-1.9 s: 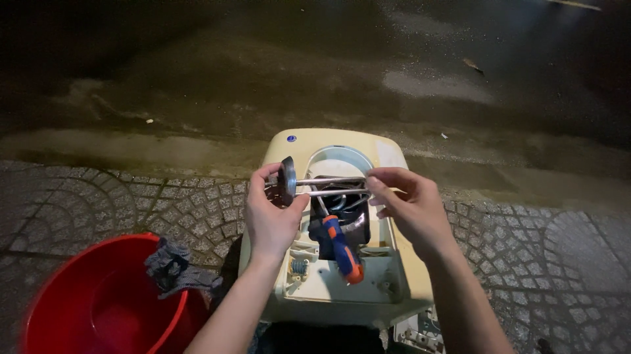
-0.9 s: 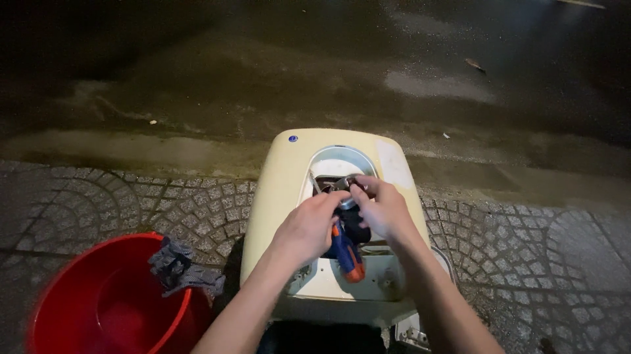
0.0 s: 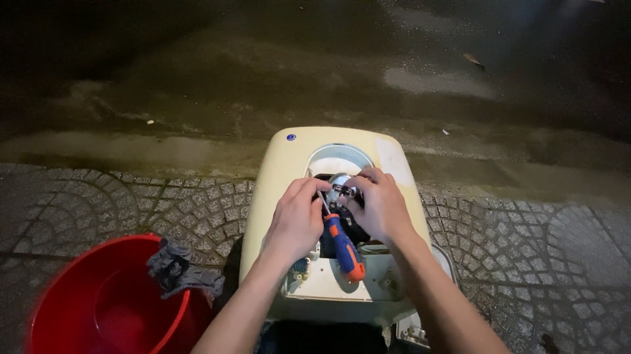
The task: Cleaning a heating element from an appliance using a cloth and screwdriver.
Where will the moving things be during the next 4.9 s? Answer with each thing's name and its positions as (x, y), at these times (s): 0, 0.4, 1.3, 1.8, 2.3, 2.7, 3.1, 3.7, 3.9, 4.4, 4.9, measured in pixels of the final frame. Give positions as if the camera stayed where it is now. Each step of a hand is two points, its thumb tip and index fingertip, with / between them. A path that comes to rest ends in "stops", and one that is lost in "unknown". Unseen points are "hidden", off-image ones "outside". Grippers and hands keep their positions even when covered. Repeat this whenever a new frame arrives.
metal heating element: (343, 189) (347, 191) (387, 205) (391, 203) (374, 197) stops
small thermostat with wires: hidden hidden (481, 305) (481, 305) (433, 305) (430, 305) (436, 297) (456, 256) (435, 266) (442, 264) (449, 262)
left hand: (316, 201)/(329, 187) (317, 203)/(329, 190) (321, 204)/(328, 191) (323, 206)/(327, 192) (325, 207)/(329, 192) (326, 206)/(328, 193) (324, 206)/(327, 193) (325, 205)/(328, 191) (324, 204)/(327, 191) (312, 218)/(298, 175) (313, 205)/(304, 166)
right hand: (346, 202)/(346, 185) (344, 198)/(348, 188) (348, 195)/(340, 185) (343, 198)/(340, 181) (433, 304)/(440, 302) (420, 312)/(433, 303) (451, 292)/(452, 296) (483, 250)/(472, 256) (438, 262)/(456, 265) (390, 197)/(406, 175) (372, 204)/(387, 169)

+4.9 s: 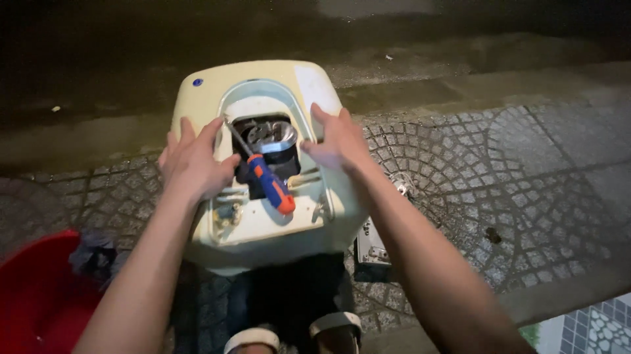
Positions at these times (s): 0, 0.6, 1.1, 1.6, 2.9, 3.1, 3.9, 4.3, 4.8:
cream water heater: (268, 162) (274, 152) (283, 147) (265, 156) (276, 176) (276, 181) (272, 200) (259, 173) (261, 150)
left hand: (238, 159)/(220, 120) (245, 129)/(228, 98) (245, 118)/(237, 98) (230, 134)/(230, 109) (225, 191)/(233, 148) (227, 199)/(234, 155) (231, 221)/(231, 177) (213, 196)/(216, 152) (197, 141)/(210, 113)
right hand: (302, 145)/(312, 104) (306, 119)/(315, 92) (315, 106)/(320, 77) (308, 136)/(317, 102) (324, 183)/(337, 137) (326, 187)/(339, 142) (324, 202)/(340, 155) (318, 177)/(326, 130) (318, 130)/(321, 92)

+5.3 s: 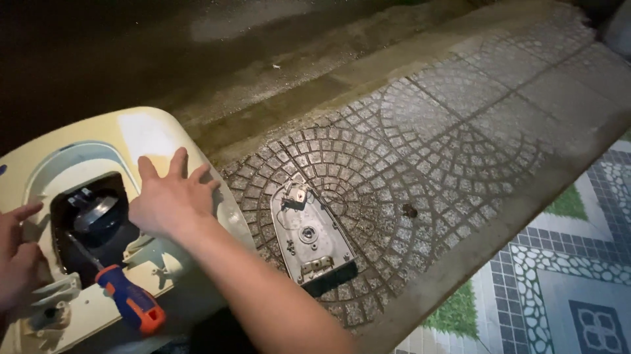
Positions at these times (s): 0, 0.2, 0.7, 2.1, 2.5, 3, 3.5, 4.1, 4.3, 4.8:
grey plastic cover panel: (310, 235) (310, 235) (310, 236) (375, 214) stops
left hand: (35, 251)/(39, 208) (42, 248)/(46, 206) (44, 244)/(44, 206) (18, 259)/(30, 207) (35, 245)/(36, 207) (43, 246)/(49, 207) (26, 251)/(49, 215) (35, 253)/(53, 210) (36, 234)/(47, 209) (56, 342)/(27, 292)
right hand: (140, 200)/(144, 161) (217, 182)/(219, 172) (322, 260)/(322, 289) (368, 224)/(362, 240) (96, 171)/(135, 151) (91, 249)/(118, 195) (115, 229)/(123, 189) (109, 229)/(120, 190) (108, 221)/(122, 186) (143, 258)/(156, 205)

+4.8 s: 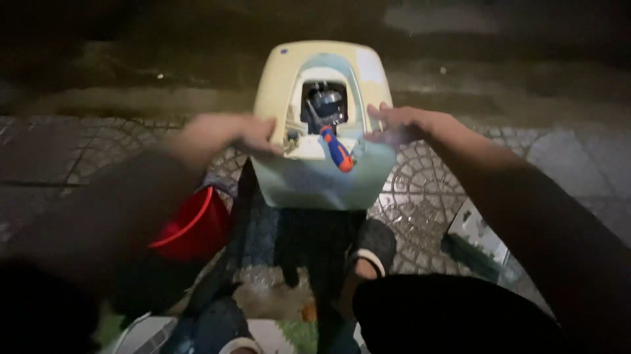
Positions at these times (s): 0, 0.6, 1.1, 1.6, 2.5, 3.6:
red plastic bucket: (192, 226) (192, 226) (192, 226) (192, 226) (159, 217) (78, 258)
left hand: (282, 154)/(271, 123) (258, 149)/(264, 145) (250, 152)/(276, 120) (178, 138)/(189, 130) (106, 203)/(132, 189) (30, 235)/(28, 239)
right hand: (361, 131)/(369, 111) (367, 137)/(374, 120) (392, 153)/(380, 124) (404, 160)/(393, 148) (387, 145)/(381, 110) (377, 112)/(377, 130)

